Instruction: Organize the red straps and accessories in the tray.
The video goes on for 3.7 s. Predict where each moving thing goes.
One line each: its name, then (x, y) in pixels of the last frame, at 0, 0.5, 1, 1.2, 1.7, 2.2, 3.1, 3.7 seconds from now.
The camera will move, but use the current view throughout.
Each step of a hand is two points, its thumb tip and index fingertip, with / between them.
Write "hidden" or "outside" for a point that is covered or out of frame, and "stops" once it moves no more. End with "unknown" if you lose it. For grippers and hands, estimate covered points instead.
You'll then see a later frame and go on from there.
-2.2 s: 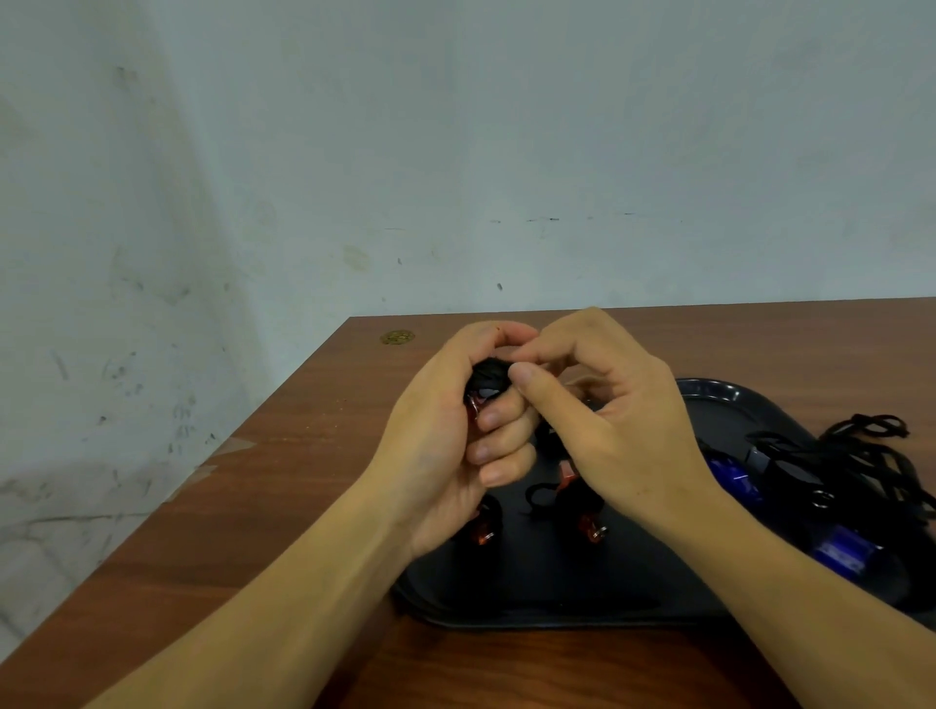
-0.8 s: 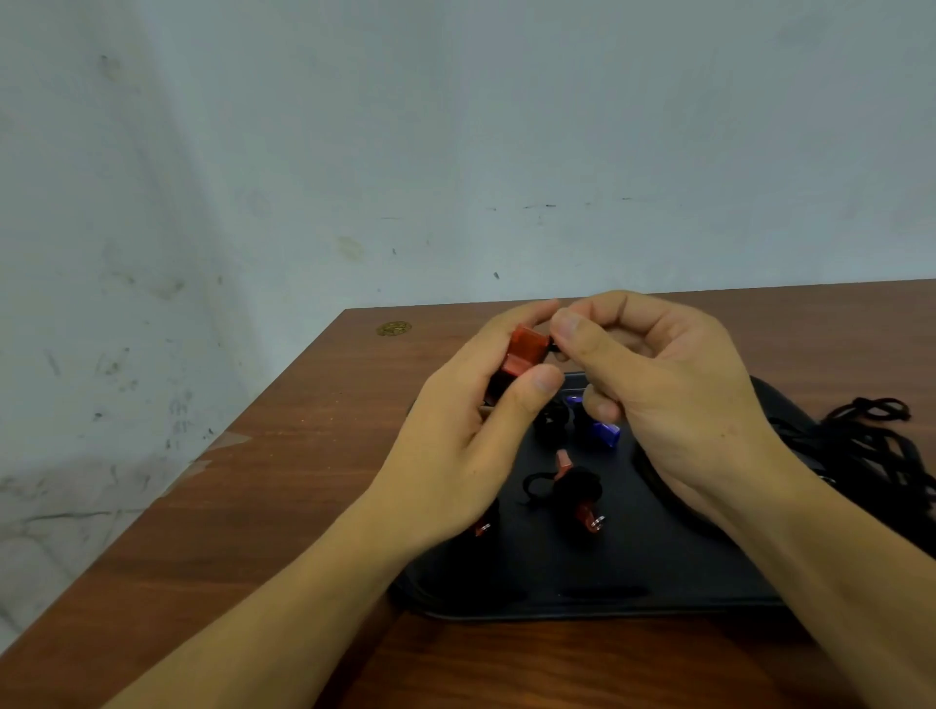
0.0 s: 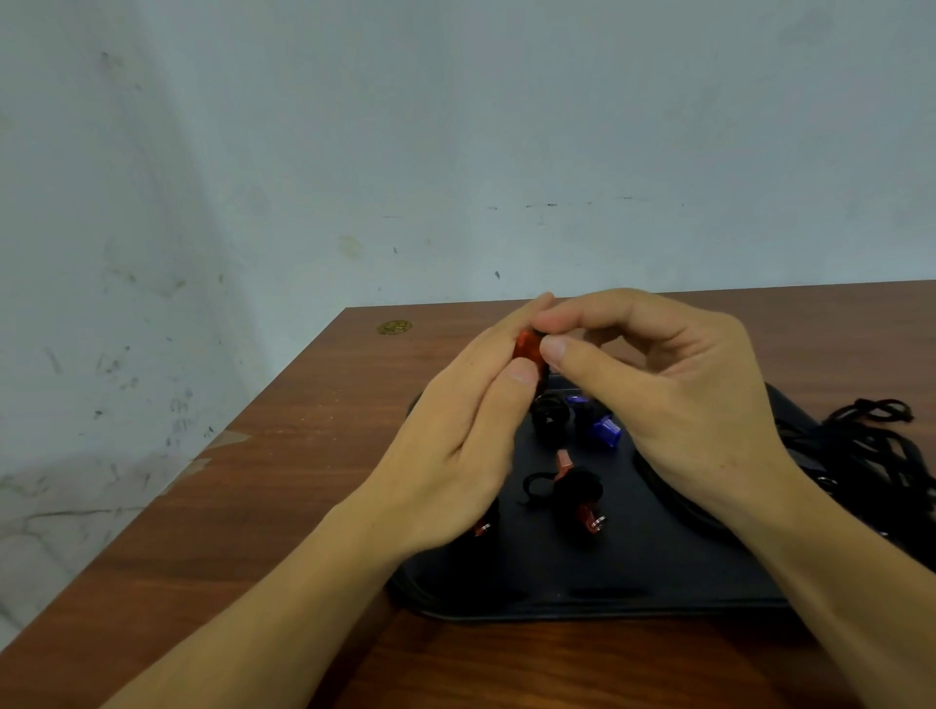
red whistle with black lanyard: (529, 358) (547, 353) (541, 367) (542, 378) (542, 385) (541, 392) (529, 377) (526, 379)
left hand: (530, 356)/(566, 299) (535, 347)/(560, 315) (530, 364)/(534, 344) (535, 369)/(539, 352) (533, 373)/(531, 362) (536, 377)/(528, 370) (517, 353)/(539, 335) (516, 360)/(529, 349)
right hand: (545, 348)/(540, 320) (561, 330)/(562, 311) (550, 344)/(550, 334) (553, 352)/(558, 347) (551, 358)/(553, 358) (542, 369)/(537, 361) (539, 349)/(543, 325) (529, 359)/(533, 344)

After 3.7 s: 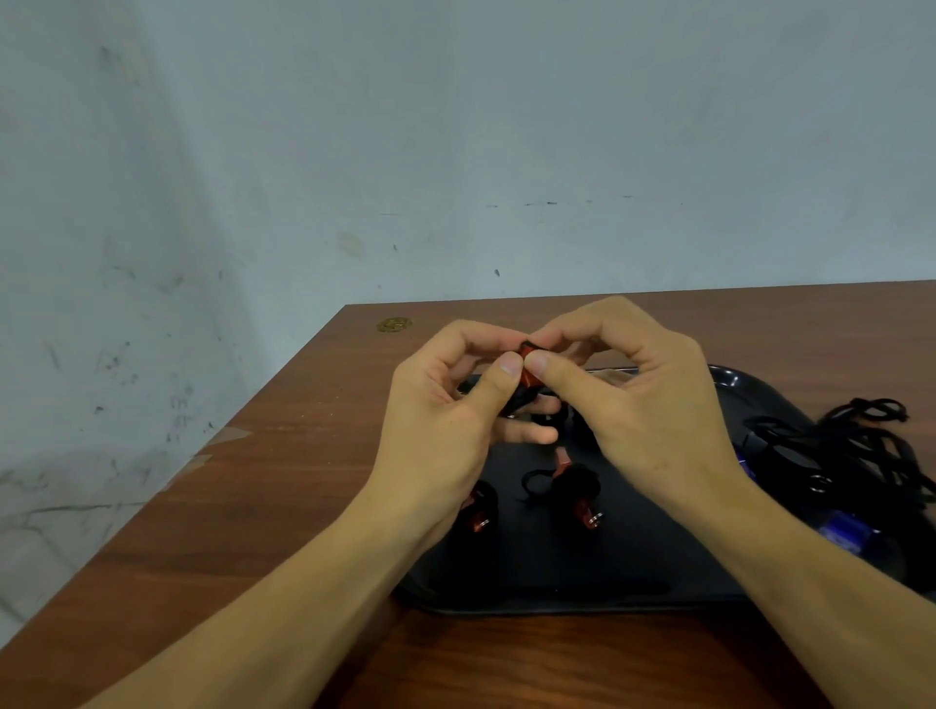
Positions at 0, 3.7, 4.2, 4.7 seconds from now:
red whistle with black lanyard: (525, 379) (513, 368) (625, 294) (681, 389)
left hand: (515, 360)/(528, 349) (510, 339)/(550, 327) (632, 290)/(639, 250) (713, 365)/(706, 362)

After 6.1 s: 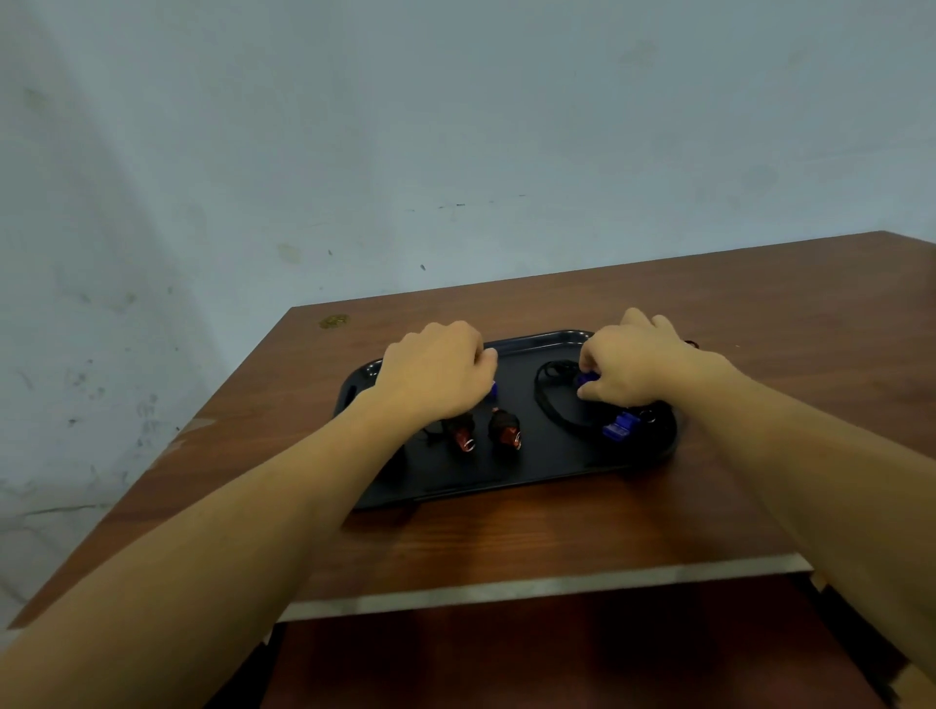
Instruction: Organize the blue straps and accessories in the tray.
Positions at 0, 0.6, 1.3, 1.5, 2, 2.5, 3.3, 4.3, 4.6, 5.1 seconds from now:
blue whistle with black lanyard: (586, 380) (565, 367) (532, 191) (501, 155) (407, 244) (410, 320) (424, 315) (389, 304) (409, 317) (428, 330)
left hand: (488, 345)/(460, 376) (505, 341)/(482, 371) (534, 224)/(542, 238) (504, 188)/(497, 190) (403, 264)/(406, 240) (396, 326)/(412, 309) (402, 325)/(415, 305) (383, 318)/(385, 312) (402, 329)/(404, 323) (412, 343)/(416, 336)
right hand: (572, 388)/(589, 375) (573, 365)/(570, 353) (533, 191)/(534, 160) (500, 197)/(451, 242) (430, 283)/(418, 309) (436, 317)/(434, 335) (421, 274)/(431, 287) (409, 322)/(406, 338) (408, 285)/(414, 298) (419, 298)/(423, 320)

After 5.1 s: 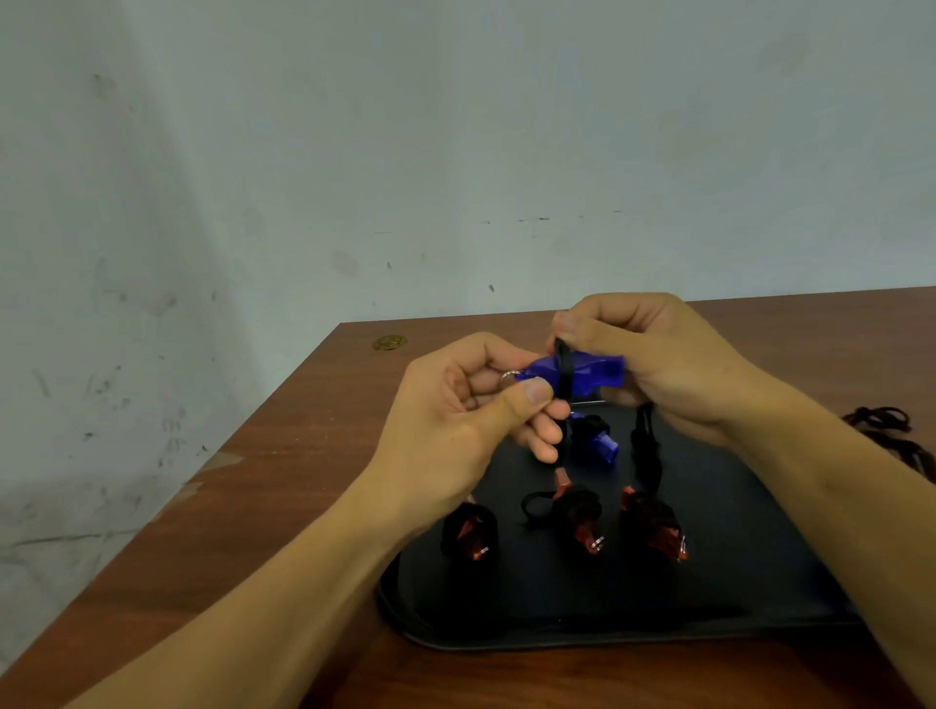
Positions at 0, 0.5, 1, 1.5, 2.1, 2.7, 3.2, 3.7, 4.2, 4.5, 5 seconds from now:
blue whistle with black lanyard: (570, 373) (530, 338) (525, 364) (576, 400) (515, 342) (484, 348) (541, 399) (569, 382) (515, 340) (516, 345) (505, 337)
left hand: (538, 389)/(543, 379) (513, 366)/(523, 354) (500, 378)/(508, 369) (543, 410)/(552, 406) (502, 368)/(507, 365) (460, 364)/(469, 357) (503, 403)/(517, 395) (538, 402)/(538, 394) (507, 364)/(503, 358) (501, 372)/(503, 360) (496, 361)/(492, 345)
right hand: (558, 323)/(551, 356) (550, 350)/(528, 353) (562, 352)/(557, 373) (587, 352)/(573, 372) (540, 380)/(536, 408) (539, 392)/(550, 436) (568, 357)/(560, 392) (569, 362)/(581, 413) (576, 354)/(564, 391) (593, 354)/(578, 383) (568, 369)/(563, 368)

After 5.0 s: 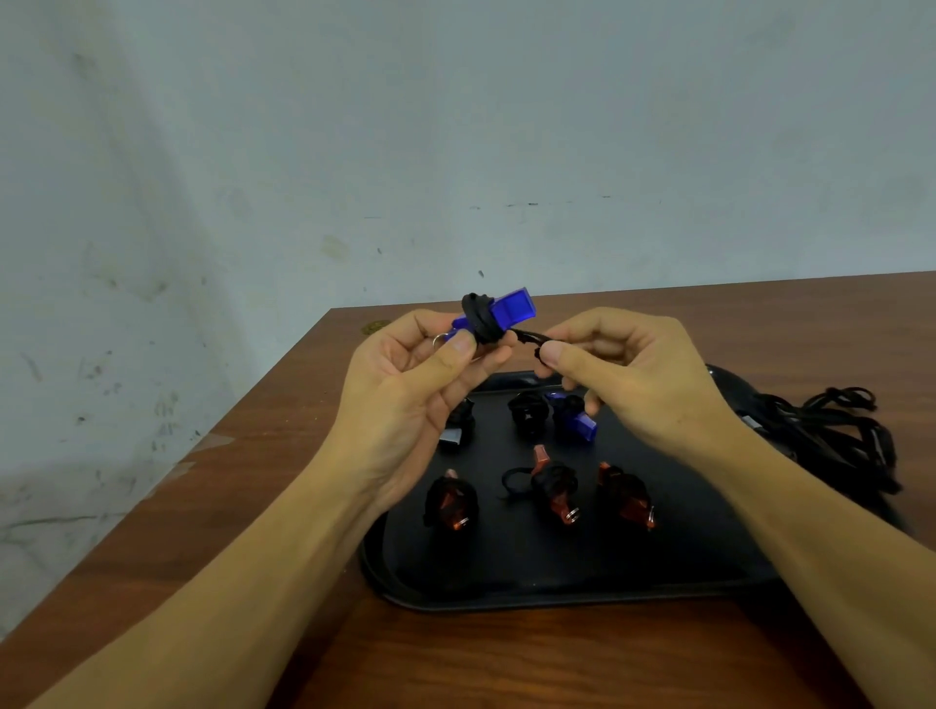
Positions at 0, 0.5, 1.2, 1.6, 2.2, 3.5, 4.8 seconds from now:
blue whistle with black lanyard: (484, 317) (475, 313) (463, 309) (480, 309) (482, 318) (557, 382) (536, 363)
left hand: (475, 340)/(472, 325) (466, 334)/(463, 327) (450, 332)/(458, 322) (461, 330)/(467, 324) (459, 337)/(465, 339) (525, 392)/(525, 382) (519, 373)/(522, 343)
right hand: (546, 349)/(541, 348) (545, 354)/(524, 338) (565, 349)/(557, 341) (622, 326)/(609, 330) (499, 378)/(490, 412) (547, 327)/(569, 377) (545, 325)/(553, 369)

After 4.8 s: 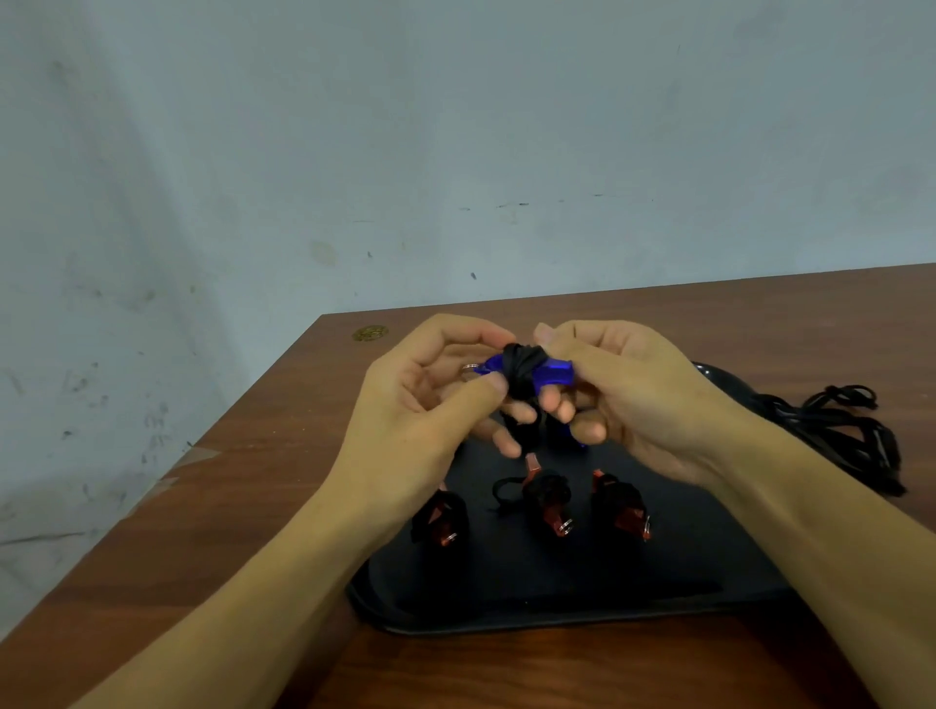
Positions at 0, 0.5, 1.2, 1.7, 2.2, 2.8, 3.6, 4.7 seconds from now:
blue whistle with black lanyard: (524, 370) (516, 381) (477, 361) (431, 344) (425, 327) (418, 324) (492, 373) (513, 357)
left hand: (506, 380)/(509, 349) (497, 370)/(514, 350) (458, 345)/(475, 333) (414, 332)/(425, 316) (424, 323)/(428, 297) (400, 302)/(423, 308) (487, 347)/(492, 336) (520, 354)/(530, 354)
right hand: (532, 330)/(541, 376) (527, 336)/(535, 383) (515, 351)/(518, 373) (454, 428)/(473, 432) (518, 345)/(484, 297) (543, 321)/(530, 369) (495, 335)/(487, 364) (517, 297)/(516, 330)

